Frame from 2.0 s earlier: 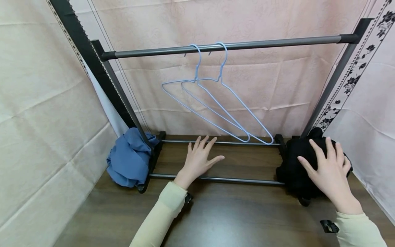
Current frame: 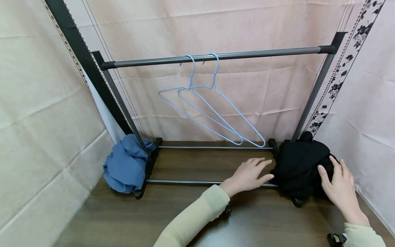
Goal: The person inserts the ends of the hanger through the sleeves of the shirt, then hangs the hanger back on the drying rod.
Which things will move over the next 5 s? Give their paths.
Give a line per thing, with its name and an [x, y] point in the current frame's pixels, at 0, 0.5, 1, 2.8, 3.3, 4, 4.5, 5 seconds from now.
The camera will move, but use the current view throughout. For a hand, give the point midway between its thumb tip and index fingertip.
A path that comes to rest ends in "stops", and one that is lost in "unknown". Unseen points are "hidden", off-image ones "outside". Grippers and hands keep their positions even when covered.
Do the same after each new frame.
black button-up shirt: [304, 169] [304, 169] [306, 169] [311, 174] [309, 170] [282, 175] [248, 174] [223, 184]
left hand: [271, 168] [281, 162] [285, 163] [294, 163] [294, 160] [264, 157] [234, 157] [212, 165]
right hand: [325, 161] [328, 160] [332, 157] unknown

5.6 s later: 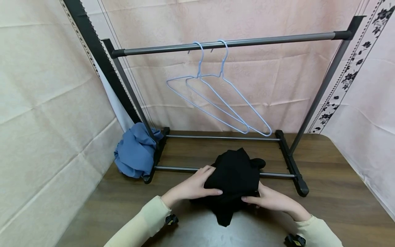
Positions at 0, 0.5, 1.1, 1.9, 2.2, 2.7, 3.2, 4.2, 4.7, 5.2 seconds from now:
black button-up shirt: [233, 184] [231, 185] [228, 187] [227, 187] [225, 172] [231, 178] [230, 188] [230, 194] [226, 184] [238, 194]
left hand: [220, 179] [211, 172] [212, 175] [210, 177] [203, 165] [207, 186] [210, 188] [221, 174] [203, 156] [185, 151]
right hand: [243, 185] [265, 177] [245, 176] [250, 186] [253, 175] [256, 185] [259, 186] [252, 168] [265, 153] [266, 160]

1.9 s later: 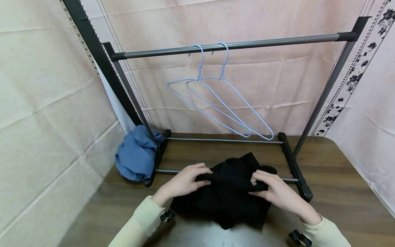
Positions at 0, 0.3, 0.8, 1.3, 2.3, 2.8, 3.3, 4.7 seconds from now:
black button-up shirt: [228, 191] [226, 176] [233, 182] [231, 193] [232, 198] [227, 188] [239, 198] [238, 200]
left hand: [211, 181] [204, 169] [208, 190] [211, 193] [223, 178] [204, 160] [186, 154] [203, 185]
right hand: [252, 191] [255, 179] [258, 189] [261, 191] [254, 171] [267, 157] [268, 163] [262, 185]

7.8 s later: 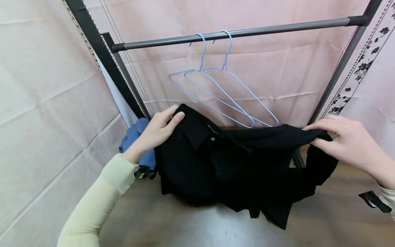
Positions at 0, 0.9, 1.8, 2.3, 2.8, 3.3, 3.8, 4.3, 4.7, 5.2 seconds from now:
black button-up shirt: [236, 166] [239, 184] [234, 184] [234, 184] [234, 181] [234, 177] stops
left hand: [178, 118] [200, 158] [200, 147] [201, 158] [200, 150] [196, 138] [193, 138] [194, 142] [195, 143] [192, 147]
right hand: [309, 135] [273, 167] [255, 149] [243, 163] [248, 154] [258, 143] [253, 158] [247, 150] [237, 157] [245, 139]

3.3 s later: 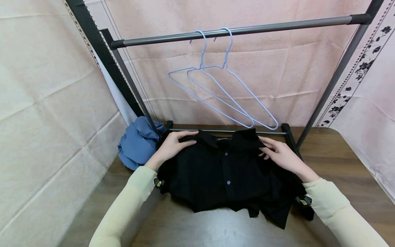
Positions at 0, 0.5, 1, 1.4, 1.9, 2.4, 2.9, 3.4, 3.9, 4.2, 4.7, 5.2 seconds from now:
left hand: [195, 136] [193, 136] [194, 140] [195, 142] [192, 146] [196, 139] [200, 143] [203, 148] [200, 147] [201, 148] [200, 150] [194, 147]
right hand: [258, 142] [253, 157] [247, 149] [237, 156] [245, 138] [244, 134] [241, 135] [238, 139] [235, 155] [237, 152] [242, 141] [242, 141]

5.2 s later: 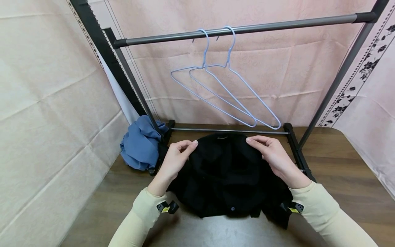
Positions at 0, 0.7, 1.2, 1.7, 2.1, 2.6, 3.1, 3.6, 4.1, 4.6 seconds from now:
light blue wire hanger: [232, 93] [232, 93] [232, 93] [232, 93] [232, 93] [232, 92] [229, 92] [229, 92] [243, 85] [254, 81]
left hand: [196, 146] [198, 146] [197, 145] [197, 147] [200, 150] [200, 152] [201, 153] stops
right hand: [244, 140] [242, 147] [243, 147] [275, 127] [281, 110] [254, 99] [245, 107] [247, 106] [262, 99] [275, 96]

